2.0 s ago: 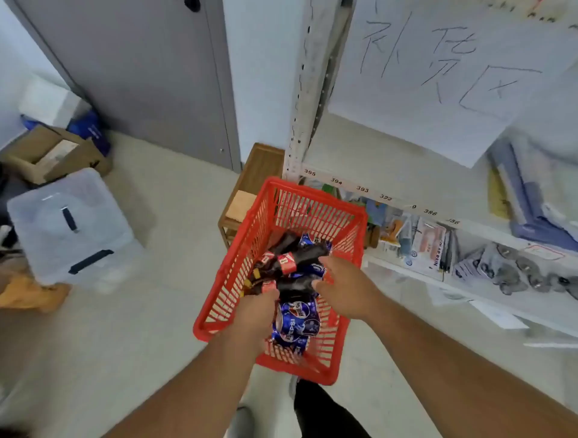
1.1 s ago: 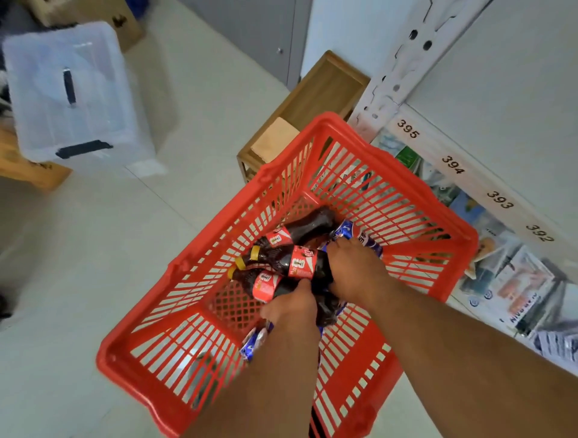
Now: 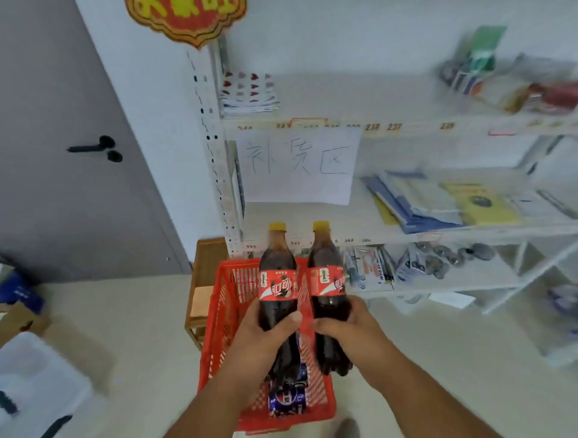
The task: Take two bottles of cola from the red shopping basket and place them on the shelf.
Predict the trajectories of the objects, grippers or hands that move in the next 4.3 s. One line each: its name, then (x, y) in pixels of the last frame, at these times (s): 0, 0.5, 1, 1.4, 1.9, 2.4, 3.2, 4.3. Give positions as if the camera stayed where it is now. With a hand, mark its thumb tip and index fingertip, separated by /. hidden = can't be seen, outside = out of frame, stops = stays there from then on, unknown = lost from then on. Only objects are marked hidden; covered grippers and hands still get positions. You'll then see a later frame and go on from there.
cola bottle with yellow cap and red label: (279, 303) (447, 335) outside hidden hidden hidden hidden hidden
cola bottle with yellow cap and red label: (328, 298) (524, 364) outside hidden hidden hidden hidden hidden
left hand: (305, 312)/(289, 293) (474, 357)/(440, 321) outside outside unknown
right hand: (308, 323)/(324, 302) (483, 366)/(495, 358) outside unknown

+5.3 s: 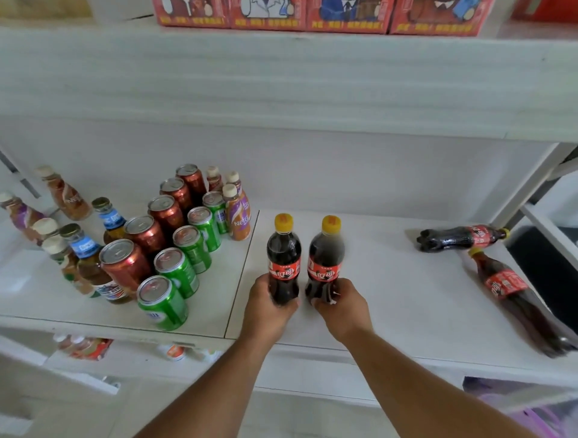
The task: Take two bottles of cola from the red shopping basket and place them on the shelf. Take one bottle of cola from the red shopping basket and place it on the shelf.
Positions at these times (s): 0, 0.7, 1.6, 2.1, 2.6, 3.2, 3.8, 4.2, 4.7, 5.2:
cola bottle with yellow cap and red label: (284, 262) (283, 233) (287, 202) (287, 204) (287, 204) hidden hidden hidden hidden hidden
cola bottle with yellow cap and red label: (324, 263) (320, 234) (317, 204) (317, 205) (317, 205) hidden hidden hidden hidden hidden
left hand: (296, 301)/(281, 281) (297, 268)/(285, 254) (295, 240)/(282, 227) (291, 280)/(270, 258) (258, 335)/(227, 310) outside unknown
right hand: (319, 298)/(328, 286) (315, 268)/(322, 260) (314, 241)/(329, 235) (313, 282)/(332, 264) (280, 322)/(290, 284) outside unknown

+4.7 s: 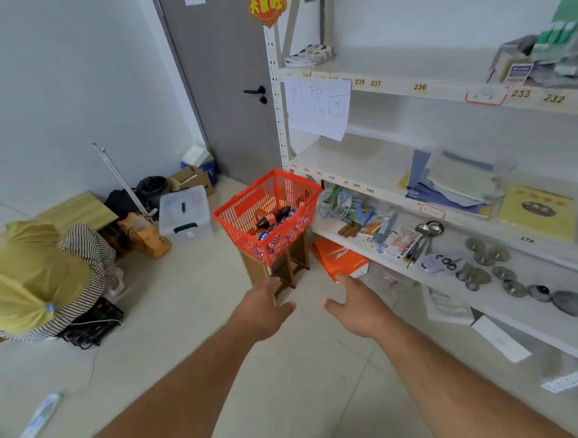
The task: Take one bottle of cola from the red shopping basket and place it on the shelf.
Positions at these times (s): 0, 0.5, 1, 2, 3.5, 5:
cola bottle with yellow cap and red label: (274, 218) (274, 218) (274, 218) (274, 218) (267, 210) (333, 140)
left hand: (296, 300)/(279, 277) (262, 239)/(257, 229) (268, 216)/(260, 211) (249, 195)/(244, 194) (263, 210)/(258, 212) (316, 171)/(318, 159)
right hand: (324, 297)/(338, 272) (285, 241)/(299, 225) (282, 216)/(291, 205) (268, 193)/(274, 186) (274, 210)/(267, 205) (316, 144)/(335, 137)

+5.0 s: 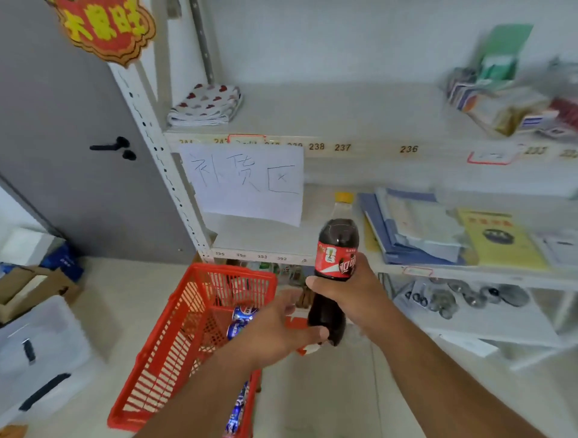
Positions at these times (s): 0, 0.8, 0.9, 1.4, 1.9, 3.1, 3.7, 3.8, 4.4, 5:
cola bottle with yellow cap and red label: (334, 268) outside outside hidden hidden hidden hidden hidden hidden hidden
left hand: (324, 331)/(305, 293) outside/(544, 397) outside unknown
right hand: (306, 282)/(327, 255) (571, 432)/outside outside unknown

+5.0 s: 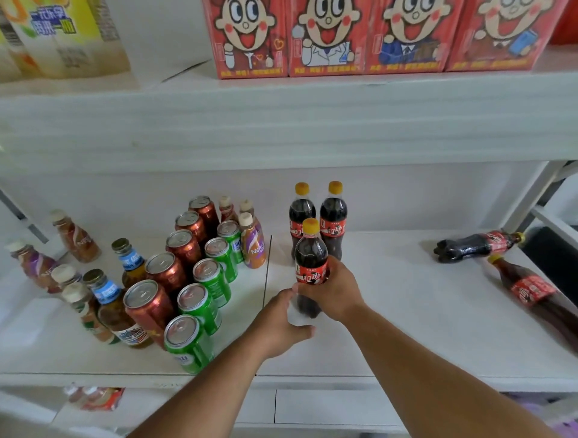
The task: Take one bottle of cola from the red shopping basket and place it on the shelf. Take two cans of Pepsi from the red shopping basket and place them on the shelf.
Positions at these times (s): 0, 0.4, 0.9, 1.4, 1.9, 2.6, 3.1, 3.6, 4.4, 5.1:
cola bottle with yellow cap and red label: (311, 269) (311, 268) (313, 273) (309, 268) (304, 247) (304, 245) (304, 245) (304, 245) hidden hidden
left hand: (316, 326)/(294, 281) (313, 314)/(307, 289) (313, 317)/(310, 291) (298, 290)/(301, 271) (296, 265)/(300, 253) (299, 272)/(289, 257) (284, 340)/(263, 302) outside unknown
right hand: (297, 288)/(309, 266) (294, 289)/(308, 262) (299, 300)/(315, 271) (324, 285)/(317, 275) (318, 262)/(311, 256) (319, 263)/(326, 258) (304, 321)/(312, 288) outside/(262, 400) unknown

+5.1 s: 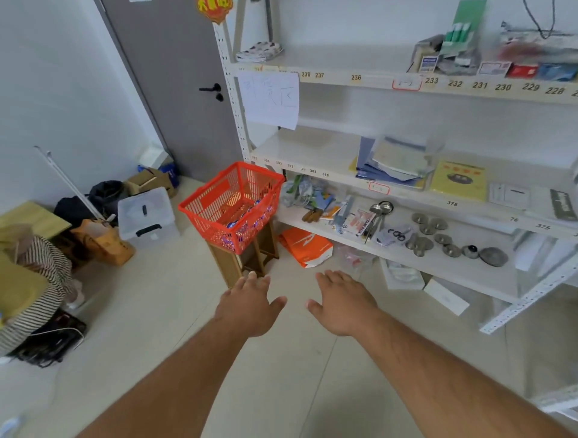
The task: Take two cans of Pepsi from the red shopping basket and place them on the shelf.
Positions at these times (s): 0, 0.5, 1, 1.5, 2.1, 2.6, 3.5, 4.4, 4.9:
blue Pepsi can: hidden hidden (236, 233) (236, 233) (236, 233) (236, 233) (224, 225) (206, 169) (204, 145)
blue Pepsi can: hidden hidden (243, 227) (243, 227) (243, 227) (243, 227) (242, 233) (231, 169) (235, 145)
left hand: (286, 295)/(268, 272) (244, 239)/(231, 229) (231, 209)/(218, 206) (238, 198)/(230, 204) (238, 208)/(234, 219) (246, 220)/(231, 234) (232, 216)/(222, 227) (208, 160)/(210, 168) (211, 143)/(209, 142)
right hand: (307, 297)/(320, 268) (258, 234)/(268, 214) (243, 205)/(250, 192) (251, 187)/(255, 181) (243, 193)/(247, 191) (246, 214)/(249, 213) (240, 233)/(244, 233) (220, 167)/(230, 170) (231, 146)/(230, 147)

